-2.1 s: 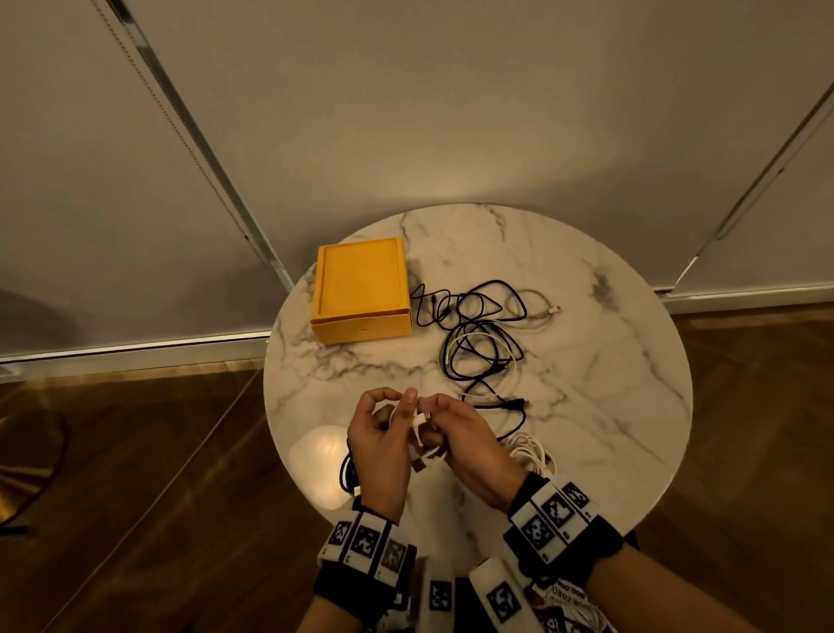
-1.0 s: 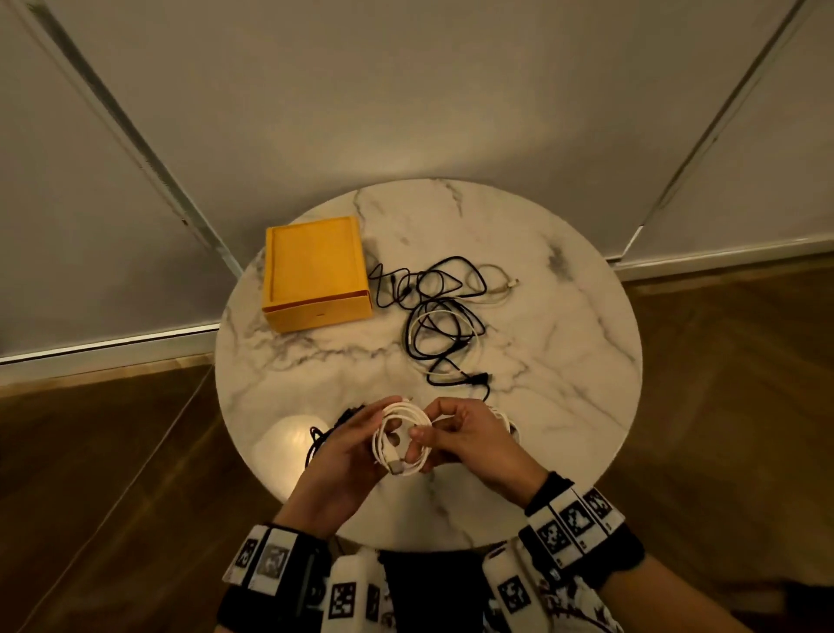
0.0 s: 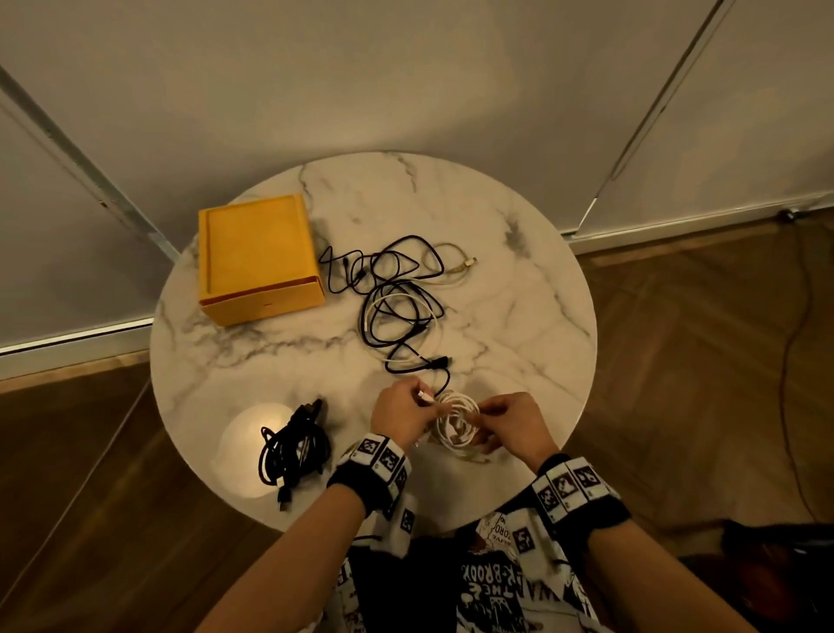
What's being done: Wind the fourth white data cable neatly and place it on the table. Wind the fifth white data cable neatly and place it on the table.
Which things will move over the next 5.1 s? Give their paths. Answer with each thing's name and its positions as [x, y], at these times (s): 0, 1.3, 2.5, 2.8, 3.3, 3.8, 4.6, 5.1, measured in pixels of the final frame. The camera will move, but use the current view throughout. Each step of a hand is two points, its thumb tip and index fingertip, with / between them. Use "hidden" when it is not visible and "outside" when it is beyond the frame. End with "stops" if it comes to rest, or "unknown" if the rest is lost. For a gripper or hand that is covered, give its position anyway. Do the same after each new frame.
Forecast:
long black USB cable: [400, 296] [400, 296] [400, 301] [400, 295] [392, 244] [387, 147] [400, 170] [468, 152]
thick black cable: [395, 325] [395, 325] [395, 325] [395, 325] [395, 325] [386, 290] [402, 307] [379, 289]
loose white data cable: [418, 287] [418, 287] [418, 287] [418, 287] [391, 298] [412, 190] [427, 237] [449, 247]
left hand: [451, 407]/[431, 402] [451, 421]/[427, 427] [425, 412]/[418, 405] [423, 347]/[423, 343] [311, 181]/[325, 175] [295, 218]/[320, 258] [421, 245]/[411, 240] [340, 247]/[345, 270]
right hand: [466, 418]/[470, 418] [488, 429]/[492, 424] [509, 392]/[501, 389] [470, 354]/[461, 328] [398, 269]/[415, 277] [391, 101]/[403, 112] [383, 115]/[401, 139] [515, 22]/[516, 51]

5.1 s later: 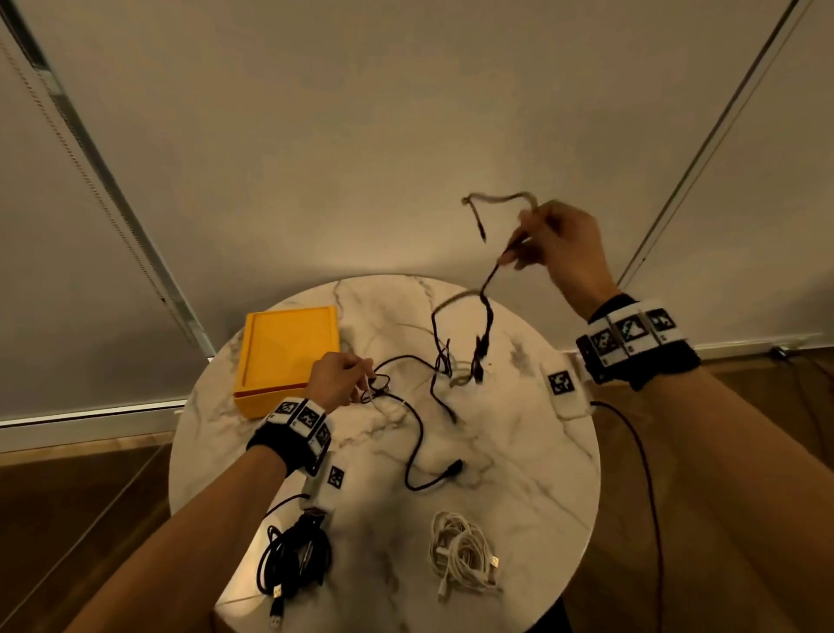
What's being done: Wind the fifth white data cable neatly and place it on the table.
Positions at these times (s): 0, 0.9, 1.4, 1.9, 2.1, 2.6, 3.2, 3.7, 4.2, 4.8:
long black USB cable: [482, 294] [491, 301] [472, 365] [464, 339] [460, 316] [429, 304] [449, 328] [466, 250] [476, 332] [497, 355]
thick black cable: [401, 398] [462, 403] [484, 422] [490, 398] [489, 371] [457, 362] [452, 394] [434, 321] [463, 330] [497, 288]
loose white data cable: [456, 372] [456, 372] [456, 372] [450, 425] [443, 405] [404, 378] [435, 403] [471, 344] [435, 405] [447, 384]
left hand: [369, 358]/[371, 378] [464, 343]/[472, 340] [433, 342]/[447, 355] [429, 330]/[426, 343] [405, 317]/[411, 309] [337, 284]/[336, 263] [428, 331]/[418, 301] [377, 301]/[382, 323] [441, 292]/[430, 316] [450, 249]/[449, 262]
right hand: [519, 220]/[520, 237] [577, 222]/[572, 230] [494, 324]/[482, 328] [534, 272]/[516, 280] [552, 243]/[529, 250] [581, 284]/[562, 271] [508, 215]/[509, 227] [685, 83]/[712, 66] [530, 277]/[537, 263] [466, 320]/[462, 322]

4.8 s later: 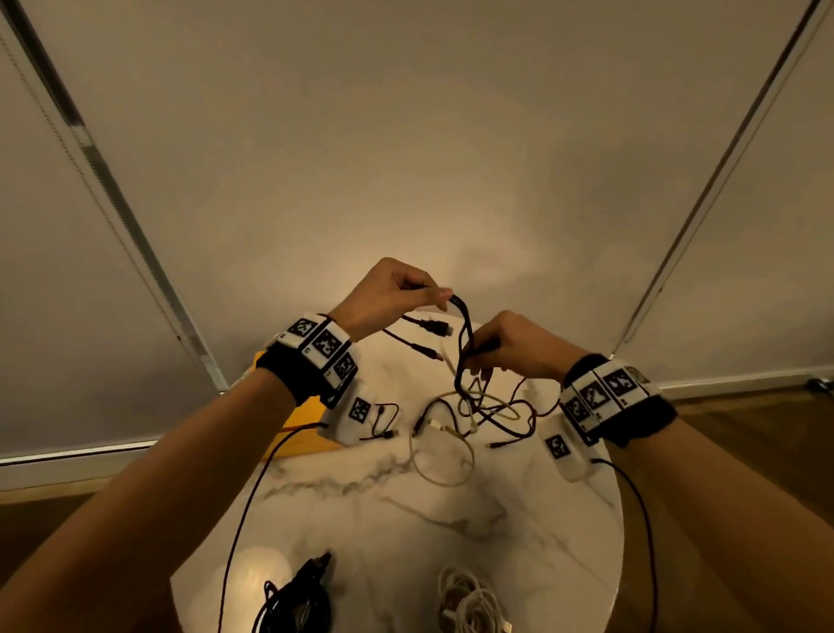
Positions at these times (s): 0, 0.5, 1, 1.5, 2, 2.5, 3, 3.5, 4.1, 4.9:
long black USB cable: [502, 398] [490, 376] [499, 331] [545, 291] [526, 252] [504, 306] [426, 373] [428, 455] [494, 501] [502, 495]
thick black cable: [464, 359] [453, 362] [445, 427] [464, 437] [419, 448] stops
loose white data cable: [446, 433] [451, 375] [440, 365] [428, 388] [417, 410] [407, 431] stops
left hand: [447, 292]/[447, 305] [428, 379]/[427, 395] [446, 377]/[444, 371] [425, 364]/[431, 370] [500, 347]/[494, 376] [410, 251]/[399, 277] [400, 402]/[405, 401] [320, 496]/[330, 516] [339, 510]/[342, 532] [361, 510]/[380, 559]
right hand: [468, 362]/[464, 364] [476, 320]/[478, 327] [513, 285]/[511, 287] [629, 253]/[628, 255] [596, 166]/[596, 170] [600, 309]/[592, 312] [442, 373]/[432, 377] [480, 452]/[475, 427] [390, 513]/[388, 515] [391, 505]/[383, 507]

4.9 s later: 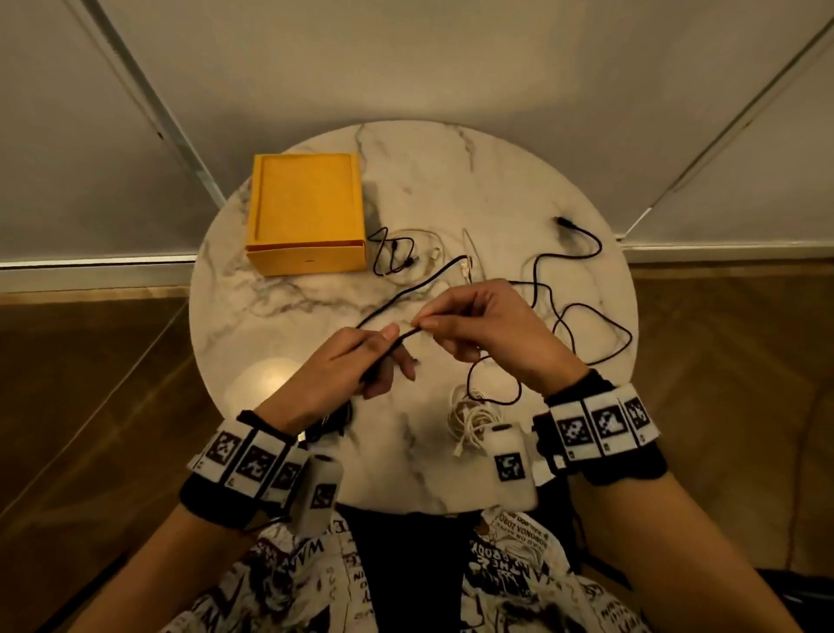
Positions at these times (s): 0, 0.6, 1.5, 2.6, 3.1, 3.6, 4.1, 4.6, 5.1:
long black USB cable: [554, 320] [567, 330] [475, 294] [401, 324] [422, 338] [359, 221] [291, 120] [290, 132] [268, 184]
left hand: [394, 323]/[410, 369] [386, 307]/[415, 336] [431, 318]/[462, 351] [405, 314]/[416, 322] [451, 312]/[469, 362] [340, 149]/[387, 120] [319, 120]/[294, 28] [323, 146]/[338, 128] [302, 125]/[310, 187]
right hand: [426, 321]/[417, 322] [448, 290]/[440, 285] [470, 302]/[455, 297] [416, 344]/[411, 350] [418, 253]/[406, 228] [394, 244]/[385, 241] [353, 261]/[338, 250] [342, 220]/[317, 226] [331, 111]/[291, 65]

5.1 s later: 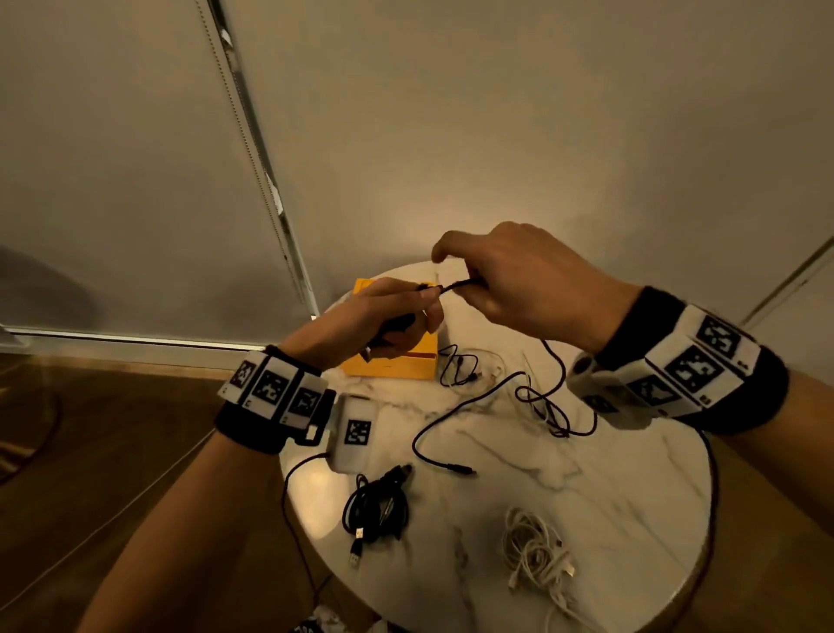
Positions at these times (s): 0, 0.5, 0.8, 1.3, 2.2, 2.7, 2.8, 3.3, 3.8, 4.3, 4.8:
long black USB cable: [401, 320] [453, 240] [455, 210] [446, 211] [508, 229] [422, 322] [426, 350] [459, 439] [475, 426] [402, 352] [424, 419]
left hand: [432, 286]/[430, 324] [457, 206]/[511, 209] [456, 180]/[492, 157] [470, 211]/[482, 213] [522, 183]/[553, 194] [452, 322]/[431, 343] [453, 346]/[433, 378] [488, 417]/[505, 441] [477, 384]/[507, 431] [432, 345]/[447, 369] [436, 400]/[461, 419]
right hand: [450, 278]/[429, 250] [472, 290]/[469, 303] [459, 311]/[456, 309] [486, 280]/[461, 269] [473, 286]/[456, 279] [460, 368]/[430, 364] [459, 393]/[435, 389] [480, 404]/[508, 388] [487, 351]/[460, 412] [443, 445]/[450, 463] [438, 472]/[447, 487]

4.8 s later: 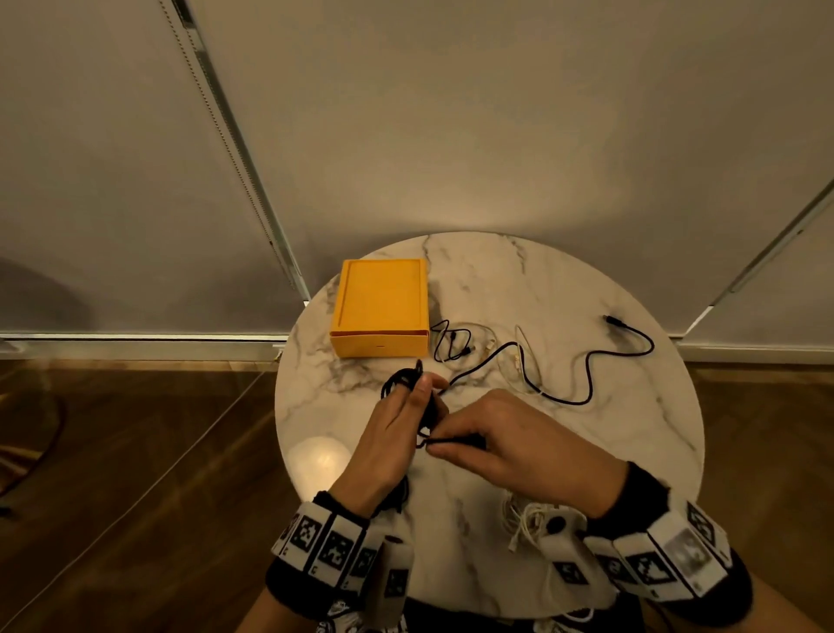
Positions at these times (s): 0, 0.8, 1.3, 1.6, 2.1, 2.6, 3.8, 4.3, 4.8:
long black USB cable: [412, 394] [441, 421] [441, 413] [453, 409] [481, 386] [459, 401] [460, 408] [439, 409] [411, 450]
left hand: [423, 374]/[450, 392] [446, 389]/[476, 422] [459, 405]/[455, 421] [460, 393]/[468, 414] [476, 350]/[484, 344] [457, 370]/[466, 372] [458, 369]/[469, 368] [445, 382]/[451, 365] [410, 426]/[419, 410]
right hand: [427, 444]/[438, 459] [452, 401]/[455, 412] [451, 384]/[436, 385] [454, 372]/[463, 405] [496, 349]/[486, 378] [489, 405]/[501, 416] [482, 384]/[457, 399] [448, 412]/[434, 409] [424, 441]/[408, 426]

